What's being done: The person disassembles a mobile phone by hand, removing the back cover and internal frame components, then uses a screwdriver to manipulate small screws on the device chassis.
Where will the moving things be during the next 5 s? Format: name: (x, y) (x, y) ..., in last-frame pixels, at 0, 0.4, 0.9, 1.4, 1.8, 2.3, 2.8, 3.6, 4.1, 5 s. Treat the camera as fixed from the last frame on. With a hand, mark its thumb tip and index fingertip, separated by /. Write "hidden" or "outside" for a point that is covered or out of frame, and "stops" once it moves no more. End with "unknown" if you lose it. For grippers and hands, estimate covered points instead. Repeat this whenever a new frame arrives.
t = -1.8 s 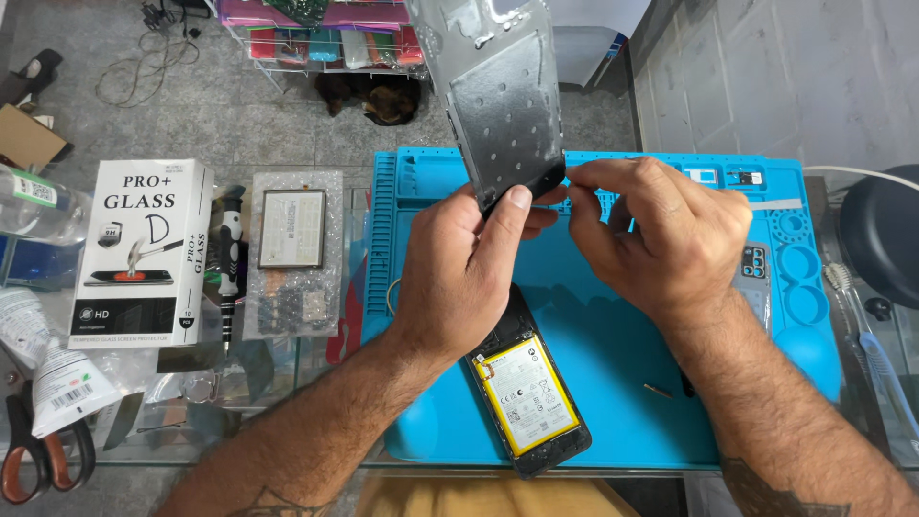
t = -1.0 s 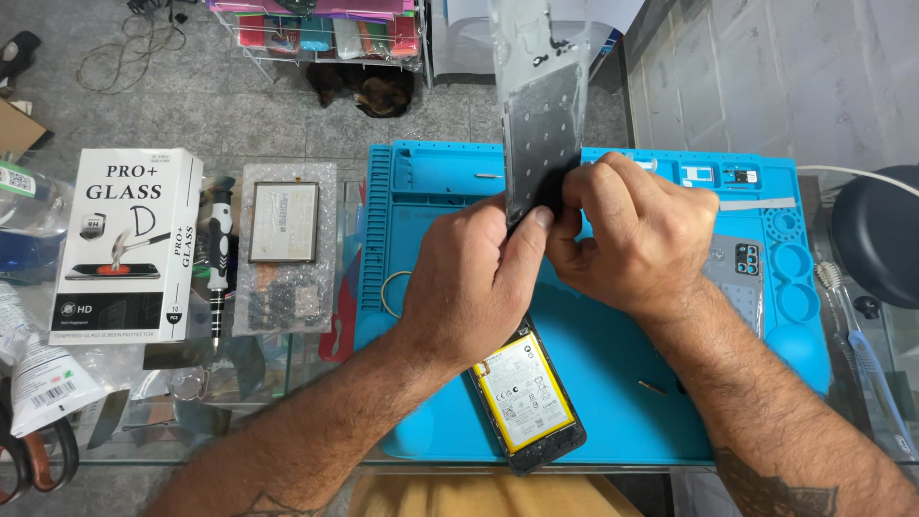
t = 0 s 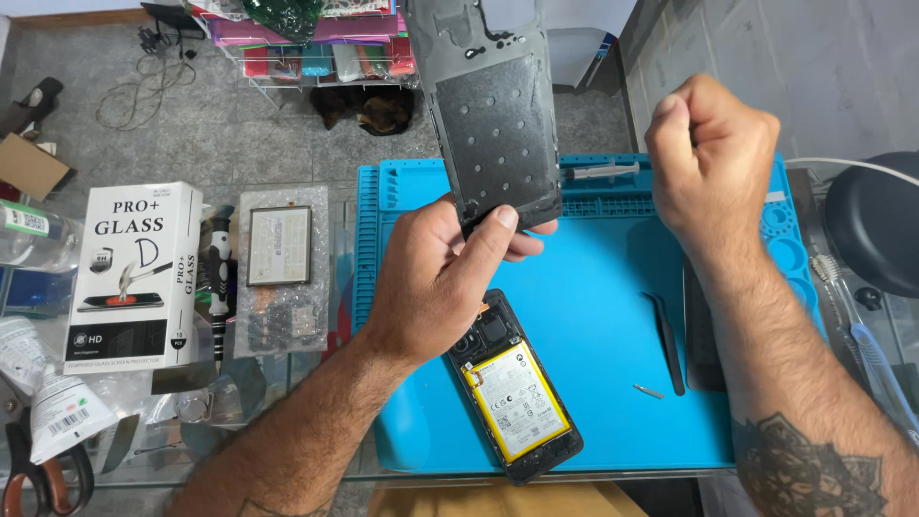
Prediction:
dark gray phone back cover: (488, 89) (490, 94) (479, 158) (545, 203) (471, 157) (492, 161) (552, 204) (524, 161) (520, 157) (484, 140)
left hand: (510, 215)/(537, 221) (512, 213)/(537, 219) (525, 222)/(511, 209) (516, 256)/(532, 228) (523, 241)/(512, 236) (519, 236)/(509, 205) (513, 246)/(532, 221) (509, 241)/(509, 220) (507, 235)/(498, 216) (512, 236)/(505, 226)
right hand: (675, 103)/(673, 152) (587, 149)/(568, 149) (547, 205)/(549, 205) (570, 227)/(568, 224) (561, 200)/(557, 211) (542, 200)/(554, 211) (564, 216)/(567, 220) (571, 203)/(576, 210) (590, 179)/(600, 183) (689, 90)/(697, 93)

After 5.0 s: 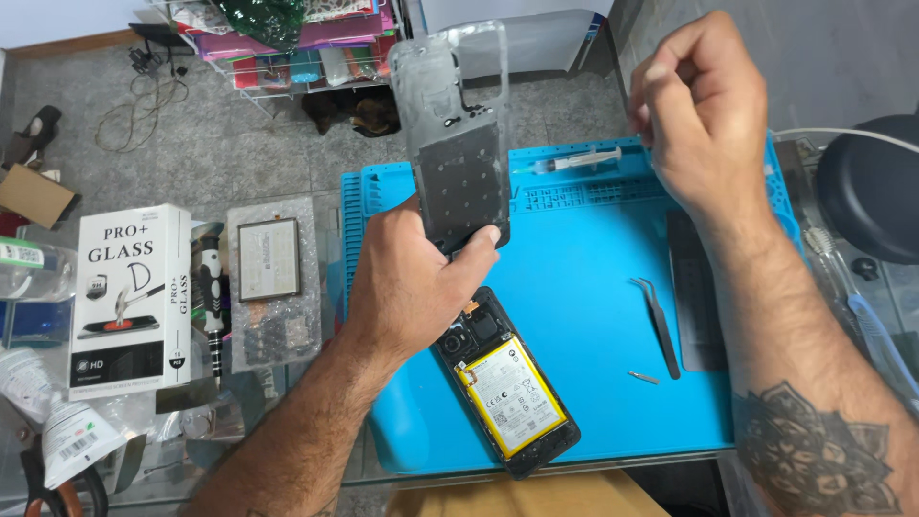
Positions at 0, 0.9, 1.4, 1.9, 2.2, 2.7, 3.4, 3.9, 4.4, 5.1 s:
dark gray phone back cover: (455, 141) (424, 136) (409, 128) (463, 174) (483, 204) (526, 222) (475, 185) (485, 182) (465, 160) (397, 128)
left hand: (491, 235)/(485, 225) (483, 224)/(481, 206) (473, 214)/(478, 208) (491, 231)/(484, 212) (493, 250)/(489, 225) (507, 248)/(503, 202) (493, 250)/(480, 230) (484, 243)/(481, 207) (483, 236)/(471, 208) (459, 217)/(447, 208)
right hand: (660, 73)/(666, 76) (521, 174)/(513, 164) (516, 197)/(504, 196) (525, 204)/(521, 210) (531, 207)/(533, 211) (520, 200)/(516, 198) (536, 208)/(537, 209) (534, 205)/(532, 214) (531, 207)/(529, 213) (548, 209)/(531, 208)

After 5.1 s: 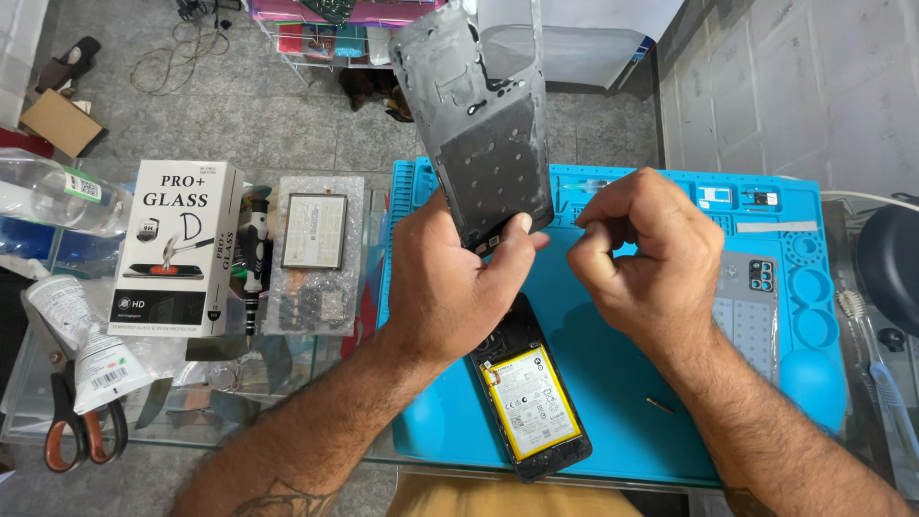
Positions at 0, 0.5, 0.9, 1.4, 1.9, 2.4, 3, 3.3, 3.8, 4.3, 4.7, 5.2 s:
dark gray phone back cover: (481, 126) (468, 114) (495, 126) (535, 153) (534, 219) (534, 238) (537, 244) (537, 243) (533, 242) (533, 242) (533, 239) (539, 243)
left hand: (523, 222)/(513, 212) (518, 214)/(512, 197) (534, 227)/(536, 190) (555, 251)/(551, 225) (561, 229)/(560, 186) (551, 235)/(548, 213) (546, 246)/(523, 262) (546, 245)/(525, 253) (546, 238)/(531, 249) (543, 234)/(530, 242) (543, 231)/(524, 244) (550, 243)/(544, 242)
right hand: (606, 228)/(592, 225) (645, 202)/(629, 227) (709, 111)/(713, 159) (647, 152)/(628, 148) (580, 217)/(586, 221) (582, 198)/(575, 198) (570, 223)/(575, 230) (575, 212)/(576, 227) (572, 205)/(568, 212) (597, 198)/(588, 204) (572, 214)/(572, 213) (604, 212)/(586, 230)

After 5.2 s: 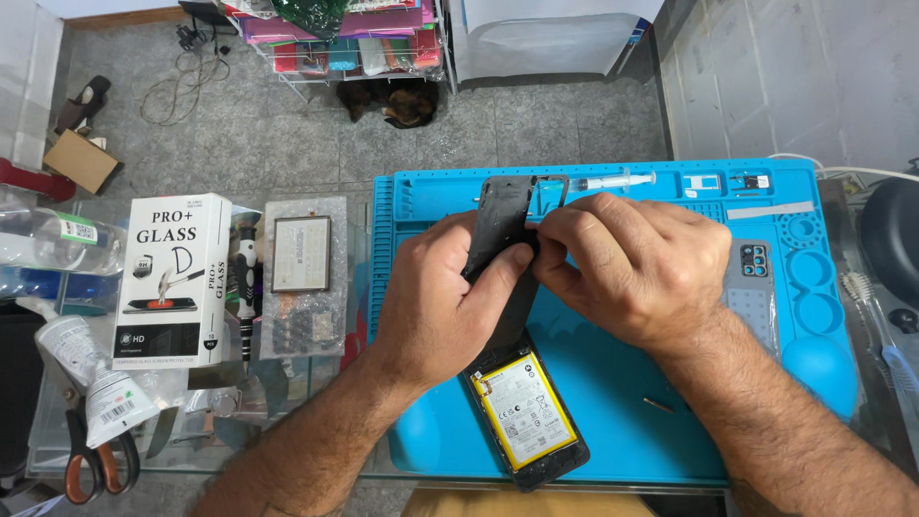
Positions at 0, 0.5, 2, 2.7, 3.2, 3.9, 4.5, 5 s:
dark gray phone back cover: (510, 251) (508, 241) (494, 199) (484, 213) (481, 213) (484, 200) (477, 214) (471, 222)
left hand: (520, 250)/(516, 249) (512, 234)/(515, 214) (511, 211)/(504, 208) (484, 222)/(484, 222) (480, 228)/(479, 229) (491, 209)/(491, 209) (470, 219)/(485, 232) (475, 228)/(478, 240)
right hand: (572, 214)/(556, 234) (585, 194)/(589, 195) (532, 227)/(536, 227) (521, 239)/(525, 234) (516, 238)/(518, 232) (524, 225)/(537, 228) (515, 243)/(517, 243) (512, 245)/(520, 254)

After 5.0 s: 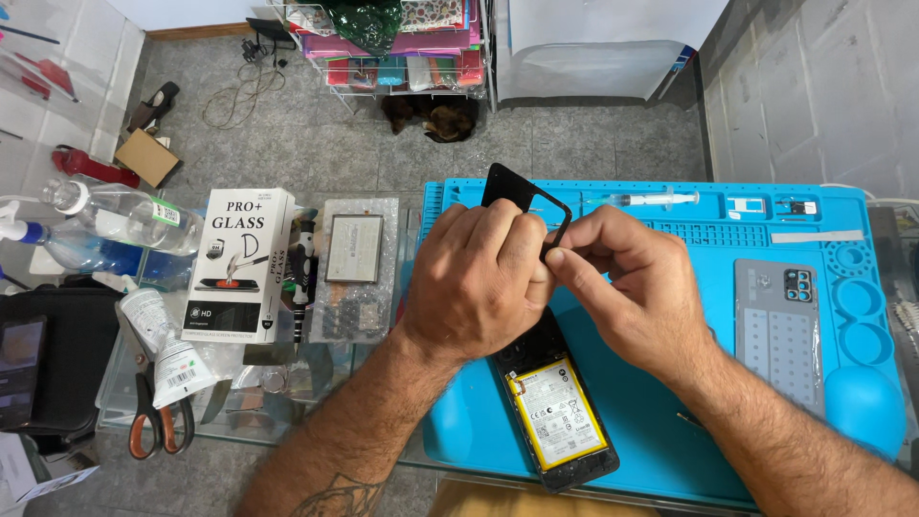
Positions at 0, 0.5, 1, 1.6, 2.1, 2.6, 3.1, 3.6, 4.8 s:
dark gray phone back cover: (520, 230) (544, 231) (564, 210) (567, 218) (568, 221) (569, 212) (569, 226) (557, 239) (565, 238)
left hand: (525, 235)/(527, 246) (487, 222)/(483, 230) (406, 162)/(415, 175) (431, 145)/(359, 83) (529, 209)/(540, 224) (525, 214)/(522, 210) (518, 223)/(515, 226) (502, 232)/(501, 233) (495, 234)/(498, 244)
right hand: (556, 254)/(563, 263) (582, 223)/(590, 234) (619, 193)/(627, 206) (615, 191)/(619, 206) (610, 190)/(613, 202) (616, 189)/(621, 200) (567, 234)/(563, 224) (556, 252)/(558, 227) (564, 243)/(569, 235)

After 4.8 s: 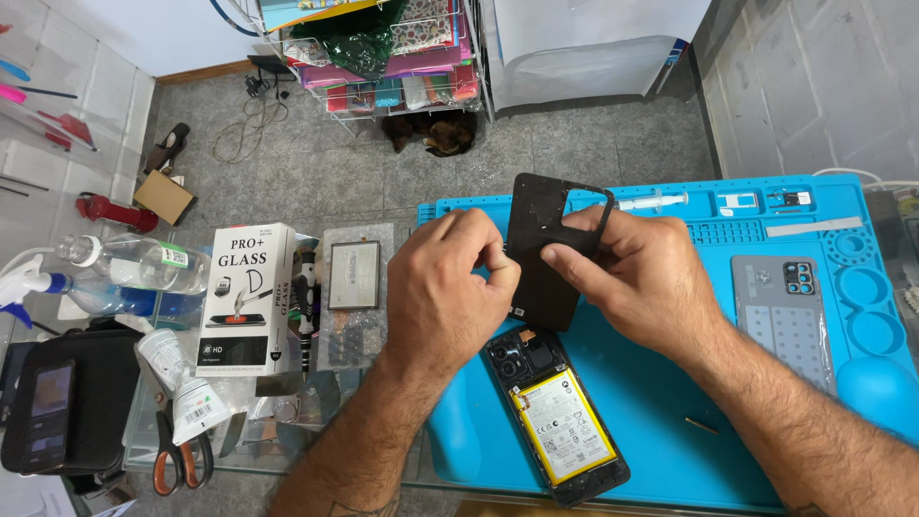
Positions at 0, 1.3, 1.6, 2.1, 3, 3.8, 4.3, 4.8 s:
dark gray phone back cover: (551, 250) (574, 230) (574, 224) (584, 217) (622, 176) stops
left hand: (482, 252)/(484, 263) (465, 237)/(477, 251) (455, 226)/(465, 250) (440, 208)/(453, 235) (397, 151)/(404, 183) (389, 152)/(397, 130) (393, 149)/(407, 120) (449, 157)/(437, 130)
right hand: (552, 254)/(558, 245) (575, 221)/(578, 233) (575, 220)/(579, 228) (585, 214)/(589, 216) (624, 174)/(637, 170) (621, 176)/(637, 175) (621, 177)/(635, 169) (621, 179)/(634, 167)

